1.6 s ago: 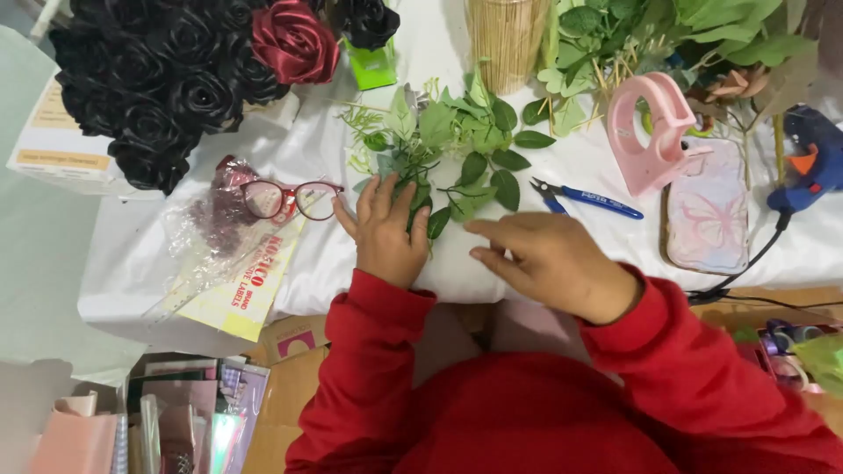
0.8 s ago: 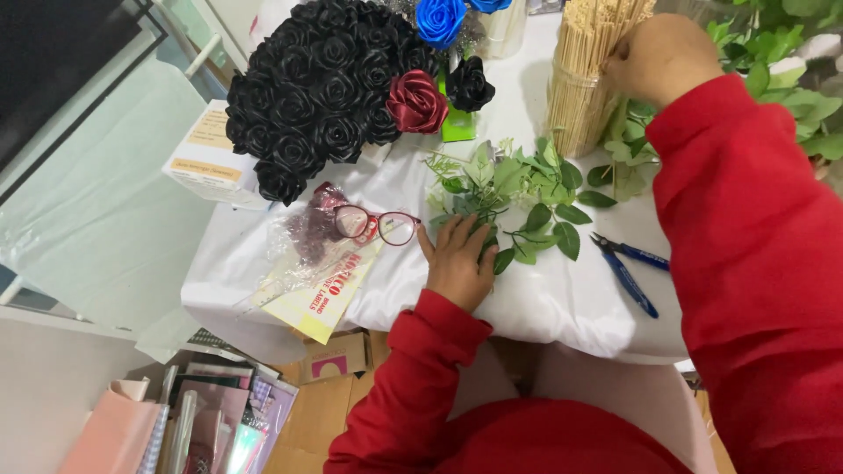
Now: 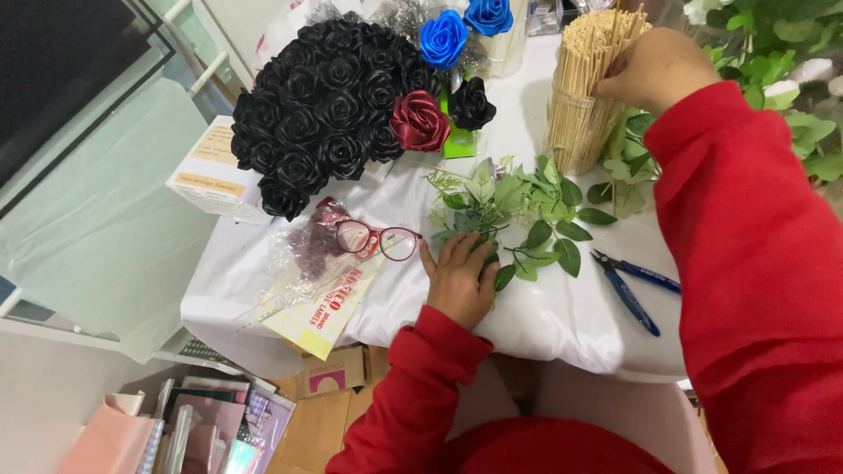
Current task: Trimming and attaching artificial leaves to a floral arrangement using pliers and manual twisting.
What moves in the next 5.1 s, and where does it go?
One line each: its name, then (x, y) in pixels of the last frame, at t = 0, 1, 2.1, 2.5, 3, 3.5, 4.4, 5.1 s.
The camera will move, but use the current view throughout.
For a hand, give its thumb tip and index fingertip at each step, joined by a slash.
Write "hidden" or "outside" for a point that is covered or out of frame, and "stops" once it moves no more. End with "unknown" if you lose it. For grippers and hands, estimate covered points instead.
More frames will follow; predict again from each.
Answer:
wooden skewer: hidden hidden hidden hidden (607, 54) (600, 79) (595, 88) (650, 104)
right hand: (597, 88)/(607, 95) (598, 88)/(619, 98) (594, 84)/(611, 93) (604, 91)/(614, 98) (598, 91)/(622, 94) (606, 82)/(628, 107) (605, 72)/(614, 96) (730, 46)/(748, 118)

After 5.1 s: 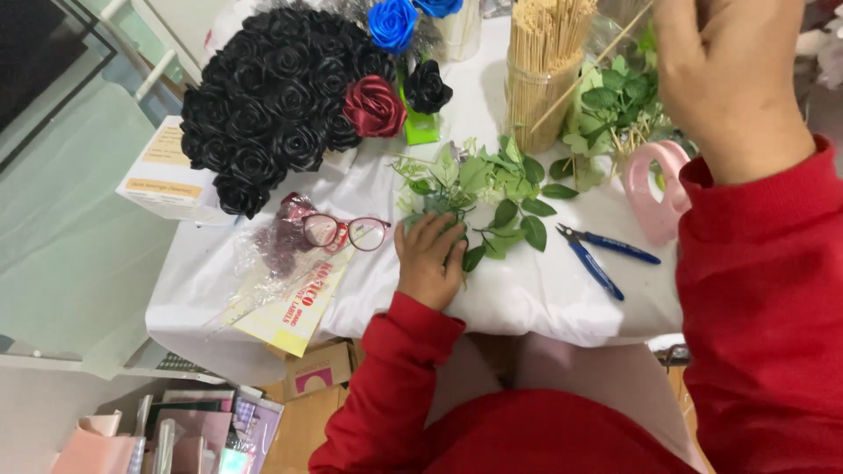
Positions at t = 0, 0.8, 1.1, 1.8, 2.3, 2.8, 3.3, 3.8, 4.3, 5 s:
blue-handled cutting pliers: (593, 252) (584, 249) (584, 248) (579, 268) (588, 274) (590, 282) (581, 276) (581, 272) (593, 285) (583, 277)
wooden skewer: (593, 66) (523, 228) (530, 223) (560, 231) (569, 241) (567, 264) (555, 263) (555, 260) (561, 261) (558, 250)
left hand: (460, 243)/(462, 229) (515, 270)/(525, 261) (526, 260)/(534, 248) (556, 271)/(564, 257) (560, 284)/(570, 272) (565, 296)/(570, 289) (556, 288)/(560, 282) (556, 287)/(560, 281) (556, 286)/(562, 280) (556, 275)/(562, 268)
right hand: (662, 2)/(682, 72) (584, 275)/(600, 237) (595, 272)/(608, 235) (589, 275)/(570, 276) (592, 282)/(581, 279) (591, 286)/(586, 309) (581, 276)/(586, 311) (582, 275)/(590, 307) (580, 268)/(578, 294) (581, 263)/(568, 287)

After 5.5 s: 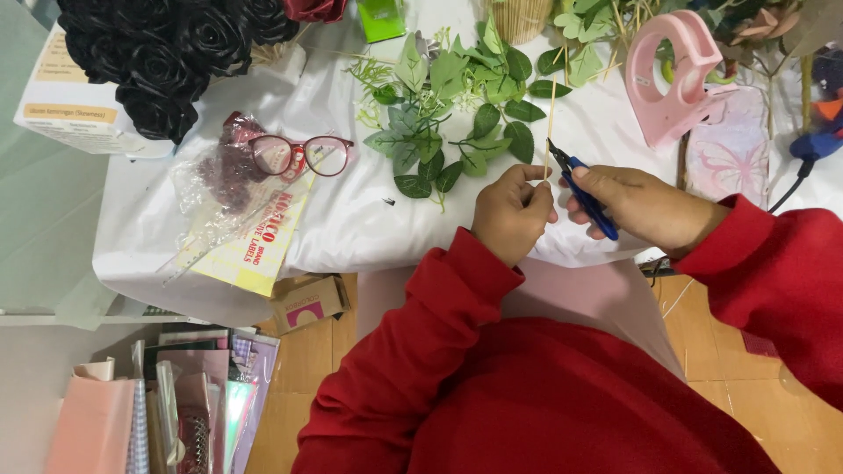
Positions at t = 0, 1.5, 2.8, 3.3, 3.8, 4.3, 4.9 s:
blue-handled cutting pliers: (581, 188) (581, 187) (571, 178) (558, 163) (562, 171) stops
wooden skewer: (548, 155) (548, 157) (546, 169) (513, 148) (503, 151) stops
left hand: (545, 187)/(551, 180) (543, 185)/(550, 177) (544, 185)/(550, 180) (509, 161)/(520, 143) (500, 162)/(509, 145) stops
right hand: (574, 168)/(568, 208) (572, 167)/(557, 193) (560, 185)/(573, 214) (550, 176)/(566, 135) (626, 116)/(626, 118) (569, 111)/(572, 113) (588, 93)/(580, 84)

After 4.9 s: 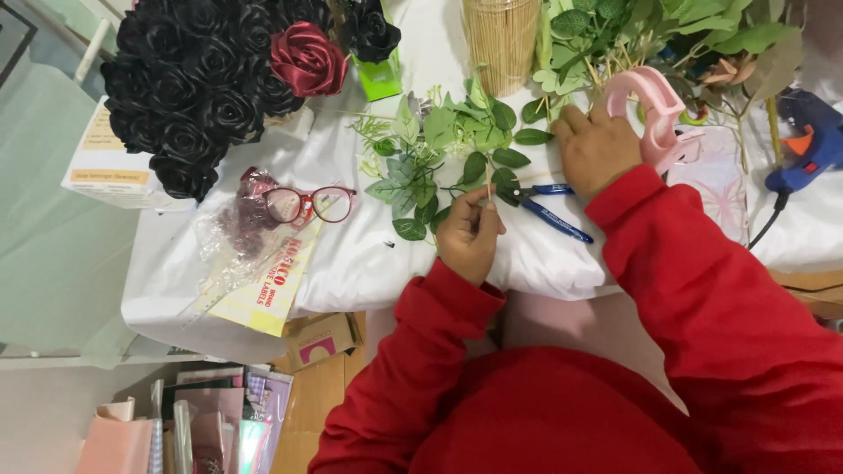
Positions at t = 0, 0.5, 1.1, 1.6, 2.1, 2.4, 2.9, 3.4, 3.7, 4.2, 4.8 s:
wooden skewer: (489, 192) (489, 189) (447, 206) (449, 207) (449, 214) (439, 225) (446, 219) (457, 257) (485, 270) (534, 276) (560, 308)
three-leaf artificial sprig: (515, 129) (515, 129) (506, 128) (485, 114) (485, 116) (486, 117) (504, 156) (508, 203) (543, 218) (649, 214) (669, 242)
left hand: (486, 204)/(494, 189) (487, 205)/(494, 190) (449, 215)/(452, 198) (451, 222)/(457, 211) (452, 233)/(458, 218) (441, 234)/(446, 223) (447, 236)/(458, 245) (484, 251)/(489, 254) (517, 265)/(522, 268) (543, 289)/(560, 287) (557, 327)/(582, 308)
right hand: (569, 138)/(561, 129) (560, 146)/(549, 134) (520, 160)/(517, 145) (505, 148)/(491, 123) (502, 159)/(489, 136) (505, 152)/(491, 127) (508, 193)/(492, 196) (526, 265)/(516, 274) (545, 267)/(548, 243) (601, 248)/(606, 250) (600, 269)/(602, 270)

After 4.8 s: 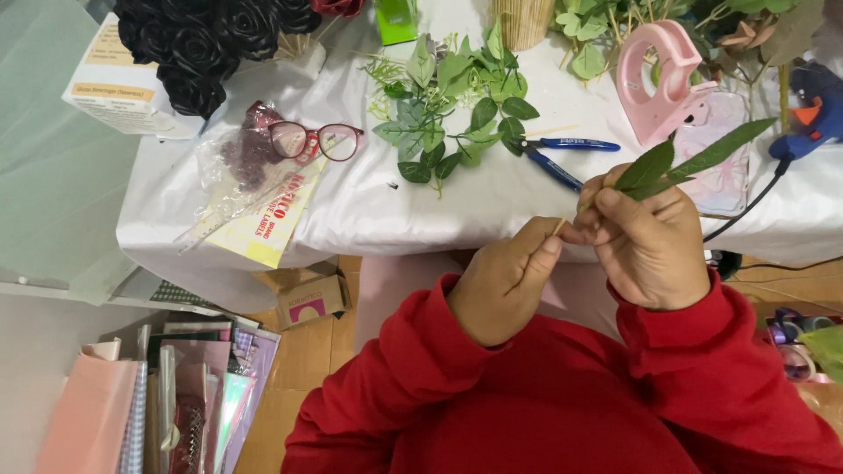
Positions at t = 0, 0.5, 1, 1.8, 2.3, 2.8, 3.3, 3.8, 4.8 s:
wooden skewer: (558, 229) (564, 228) (565, 229) (536, 206) (540, 227) (541, 231) (545, 243) stops
three-leaf artificial sprig: (672, 166) (659, 182) (653, 178) (631, 174) (597, 175) (577, 177) (578, 181) (561, 168) (605, 197)
left hand: (555, 244)/(579, 233) (555, 242)/(580, 230) (554, 243)/(581, 231) (533, 217)/(555, 197) (542, 228)/(543, 212) (548, 233)/(540, 233) (553, 239)/(548, 231) (551, 237)/(547, 229) (561, 229)/(559, 223)
right hand: (602, 195)/(603, 197) (588, 205)/(597, 202) (581, 211)/(593, 199) (576, 206)/(585, 212) (561, 210)/(570, 218) (552, 212)/(559, 227) (537, 221)/(541, 236) (552, 214)/(552, 212) (568, 209)/(566, 211)

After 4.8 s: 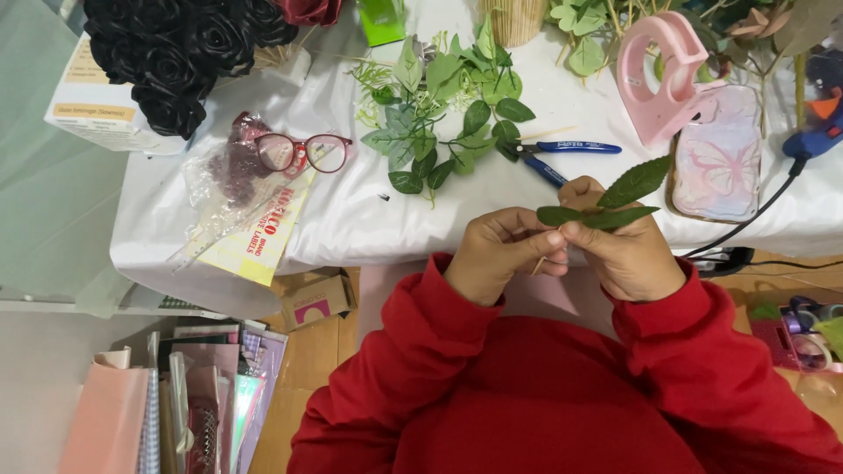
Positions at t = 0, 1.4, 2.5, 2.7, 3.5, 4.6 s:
wooden skewer: (543, 257) hidden hidden hidden (683, 5) (619, 192)
three-leaf artificial sprig: (606, 204) (736, 15) (741, 13) (740, 14) outside (641, 129)
left hand: (560, 239)/(558, 231) (676, 17)/(677, 12) (683, 23)/(682, 28) (683, 22)/(683, 28) (683, 11)/outside (625, 199)/(624, 203)
right hand: (567, 218)/(565, 221) (707, 70)/(694, 87) (736, 109)/(730, 143) (719, 105)/(733, 150) (783, 113)/(750, 152) (641, 191)/(646, 195)

